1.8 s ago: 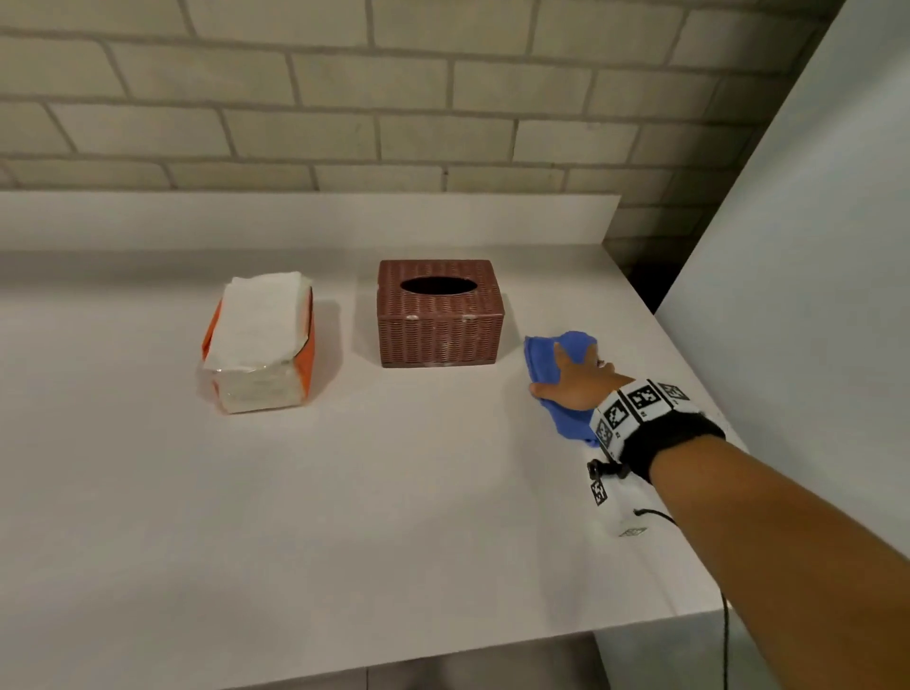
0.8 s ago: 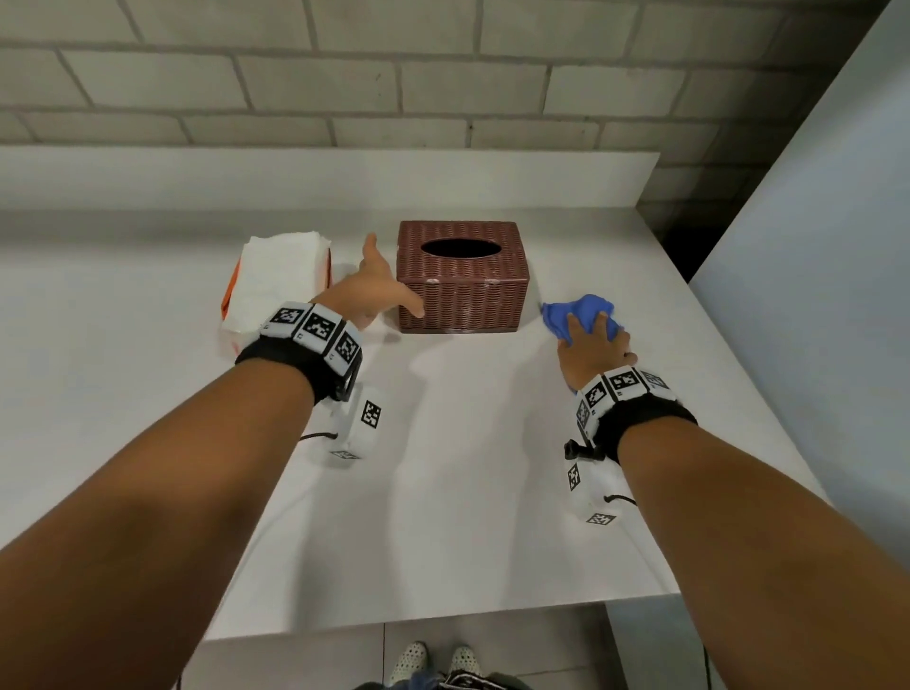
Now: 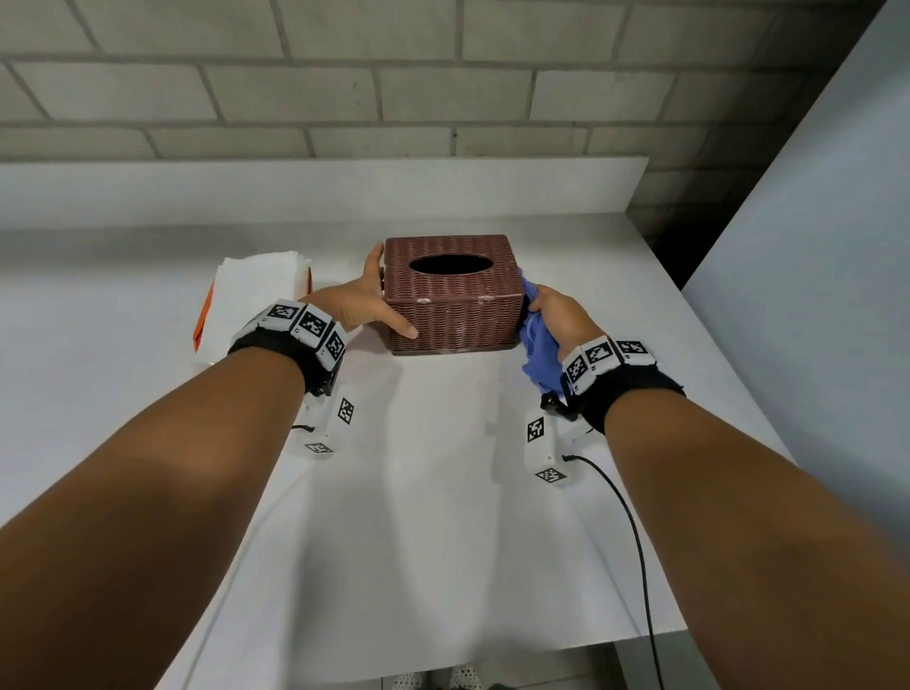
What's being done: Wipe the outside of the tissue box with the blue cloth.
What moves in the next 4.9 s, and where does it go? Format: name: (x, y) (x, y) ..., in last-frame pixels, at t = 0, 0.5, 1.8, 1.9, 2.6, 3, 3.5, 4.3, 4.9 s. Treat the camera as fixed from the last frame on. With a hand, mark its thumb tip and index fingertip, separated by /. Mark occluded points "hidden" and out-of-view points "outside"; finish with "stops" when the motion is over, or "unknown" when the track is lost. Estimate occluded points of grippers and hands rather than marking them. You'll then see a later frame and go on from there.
blue cloth: (539, 346) (549, 326) (458, 233) (475, 231) (510, 297) (500, 314) (469, 330) (488, 302) (491, 304)
brown woven tissue box: (452, 293) (464, 291) (431, 282) (433, 283) (453, 280) (447, 274) (431, 275) (443, 274) (458, 278)
left hand: (416, 341)/(381, 248) (438, 273)/(433, 258) (409, 242)/(420, 259) (411, 244)/(418, 258) (410, 250)/(422, 261) (408, 240)/(409, 237) (438, 235)/(370, 251) (434, 237)/(451, 265) (452, 353)/(421, 239)
right hand: (525, 309)/(515, 295) (537, 282)/(536, 281) (431, 258)/(445, 210) (452, 250)/(467, 205) (533, 229)/(502, 267) (526, 252)/(501, 261) (511, 280)/(491, 276) (515, 247)/(497, 241) (524, 235)/(504, 246)

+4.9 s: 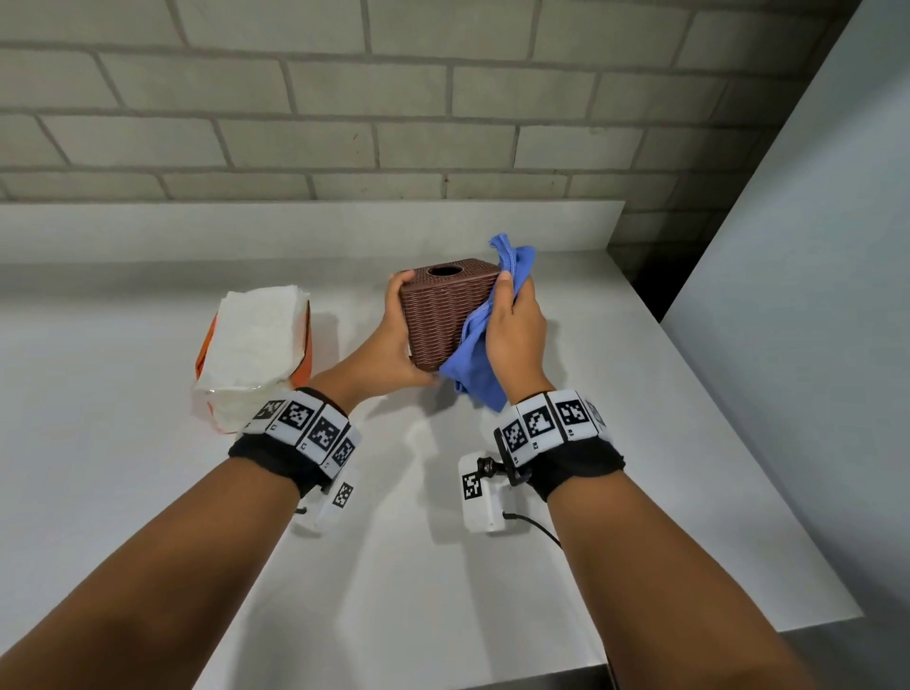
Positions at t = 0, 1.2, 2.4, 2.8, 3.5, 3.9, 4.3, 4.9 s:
blue cloth: (479, 334) (477, 267) (539, 363) (500, 326) (484, 308) (491, 306) (475, 303) (504, 328)
brown woven tissue box: (448, 310) (432, 301) (473, 297) (442, 297) (427, 304) (424, 305) (412, 311) (428, 316)
left hand: (443, 381)/(414, 275) (457, 344)/(425, 261) (443, 363)/(419, 243) (468, 283)/(380, 249) (431, 290)/(395, 265) (410, 303)/(384, 267) (405, 309)/(383, 275) (393, 317)/(383, 274)
right hand: (508, 271)/(491, 281) (456, 268)/(487, 224) (528, 285)/(497, 297) (509, 267)/(521, 261) (491, 268)/(538, 235) (501, 263)/(541, 222) (476, 274)/(498, 218) (525, 242)/(479, 275)

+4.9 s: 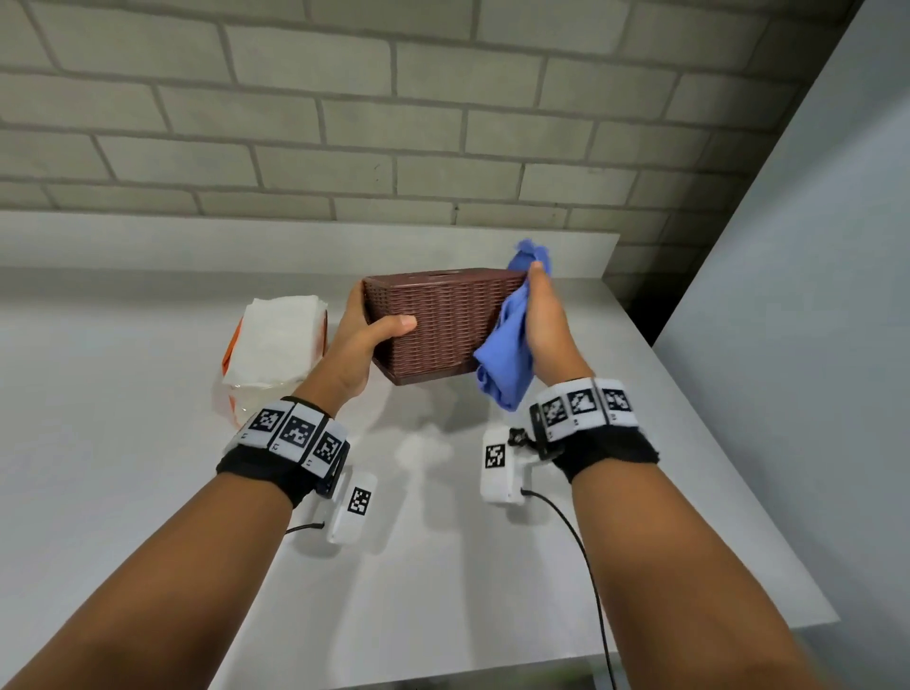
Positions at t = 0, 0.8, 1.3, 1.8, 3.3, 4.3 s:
blue cloth: (509, 339) (530, 368) (485, 345) (449, 354) (494, 365) (528, 353)
brown woven tissue box: (441, 324) (456, 330) (441, 350) (454, 372) (442, 365) (433, 354)
left hand: (413, 321)/(402, 286) (394, 283)/(433, 300) (412, 307)/(427, 307) (391, 314)/(430, 321) (405, 310)/(410, 330) (372, 295)/(400, 323)
right hand: (530, 262)/(488, 290) (526, 292)/(493, 294) (463, 270)/(477, 251) (405, 329)/(408, 290) (492, 319)/(499, 306) (514, 284)/(480, 273)

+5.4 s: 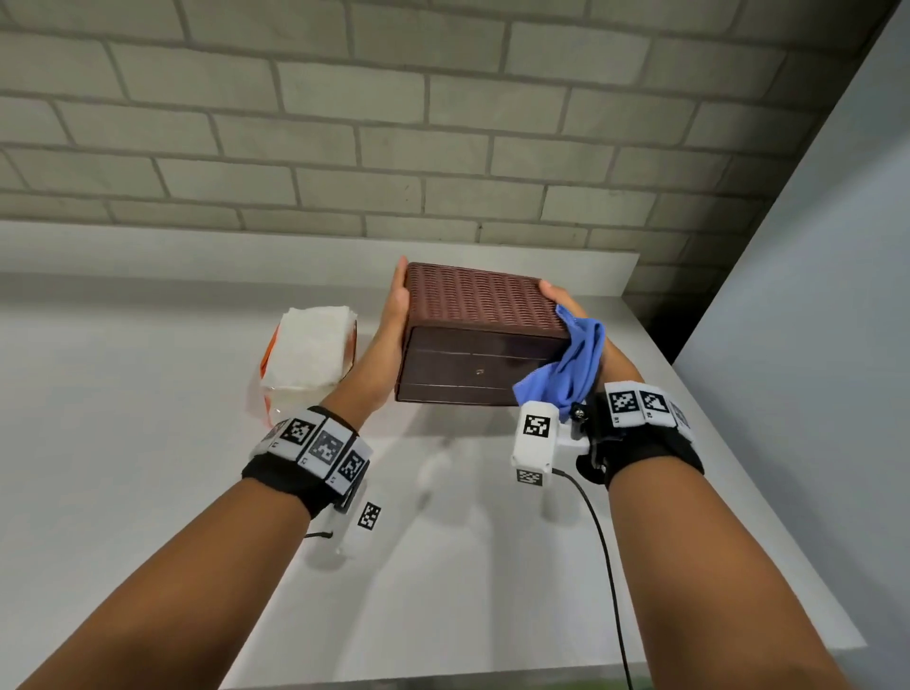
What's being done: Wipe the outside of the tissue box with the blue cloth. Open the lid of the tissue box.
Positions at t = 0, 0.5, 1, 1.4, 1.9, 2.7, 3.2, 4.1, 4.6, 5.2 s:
blue cloth: (567, 366) (575, 372) (583, 377) (517, 364) (486, 368) (463, 367) (498, 382) (540, 399) (555, 414) (566, 402)
brown woven tissue box: (476, 327) (481, 346) (486, 364) (461, 344) (441, 358) (467, 367) (444, 363) (462, 378) (460, 376) (456, 372)
flat dark brown box lid: (476, 367) (485, 373) (493, 378) (465, 337) (441, 339) (428, 347) (447, 335) (464, 349) (459, 349) (457, 344)

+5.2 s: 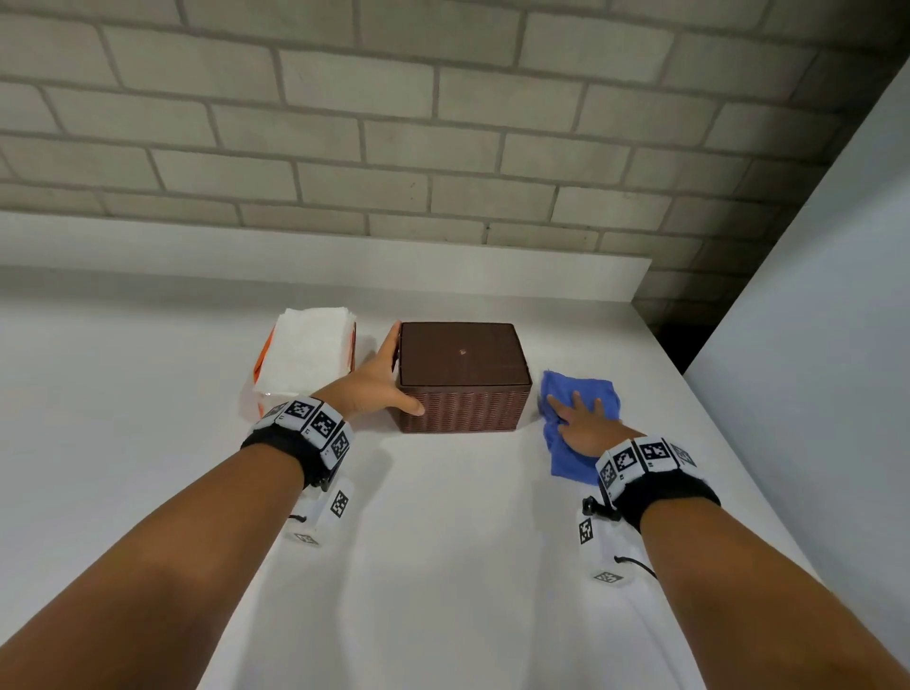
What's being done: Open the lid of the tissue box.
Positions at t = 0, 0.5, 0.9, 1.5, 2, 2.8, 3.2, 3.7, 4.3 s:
blue cloth: (576, 415) (559, 427) stops
brown woven tissue box: (462, 384) (443, 396) (438, 391) (434, 389) (435, 390) (441, 384) (453, 369) stops
flat dark brown box lid: (462, 353) (439, 352) (430, 351) (427, 350) (424, 349) (419, 320) (470, 282) (479, 377) (446, 466)
left hand: (421, 417)/(400, 324) (425, 425)/(402, 325) (423, 423)/(411, 325) (425, 414)/(421, 325) (423, 417)/(417, 324) (412, 413)/(411, 331) (402, 424)/(383, 331) (367, 366)/(391, 395) (385, 410)/(386, 435)
right hand: (546, 411)/(555, 392) (455, 396)/(452, 311) (438, 409)/(428, 321) (443, 402)/(417, 315) (435, 400)/(423, 312) (416, 366)/(417, 272) (440, 303)/(487, 195) (496, 375)/(523, 300) (472, 500)/(482, 434)

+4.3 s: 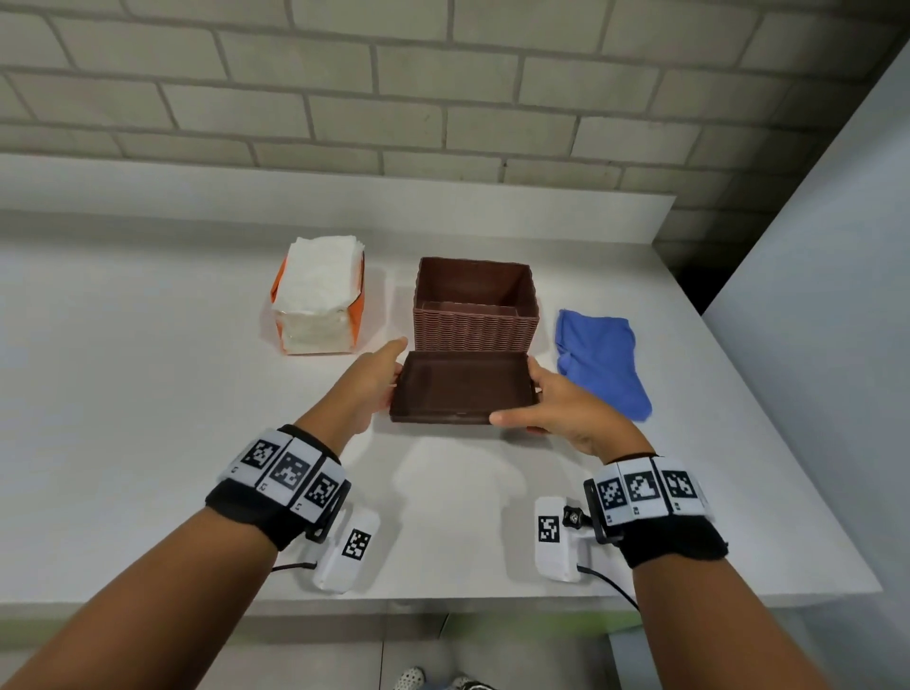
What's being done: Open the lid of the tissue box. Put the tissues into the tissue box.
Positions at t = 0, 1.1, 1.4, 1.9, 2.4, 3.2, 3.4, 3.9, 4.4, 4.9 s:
flat dark brown box lid: (464, 387) (426, 416) stops
stack of white tissues: (318, 285) (320, 284) (326, 283) (325, 268) (323, 268) (319, 263) (311, 267) (362, 189) (444, 234) (472, 243)
left hand: (404, 339)/(405, 365) (292, 295)/(265, 306) (274, 307)/(285, 309) (278, 318)/(278, 322) (275, 306)/(279, 318) (277, 299)/(284, 319) (270, 287)/(282, 315) (306, 195)/(330, 211) (409, 216)/(412, 229) (455, 221)/(454, 231)
right hand: (488, 420)/(498, 363) (334, 300)/(332, 263) (311, 309)/(303, 270) (315, 328)/(322, 316) (313, 320)/(319, 314) (295, 293)/(307, 261) (293, 265)/(314, 227) (388, 166)/(378, 169) (477, 179)/(446, 212) (496, 203)/(499, 222)

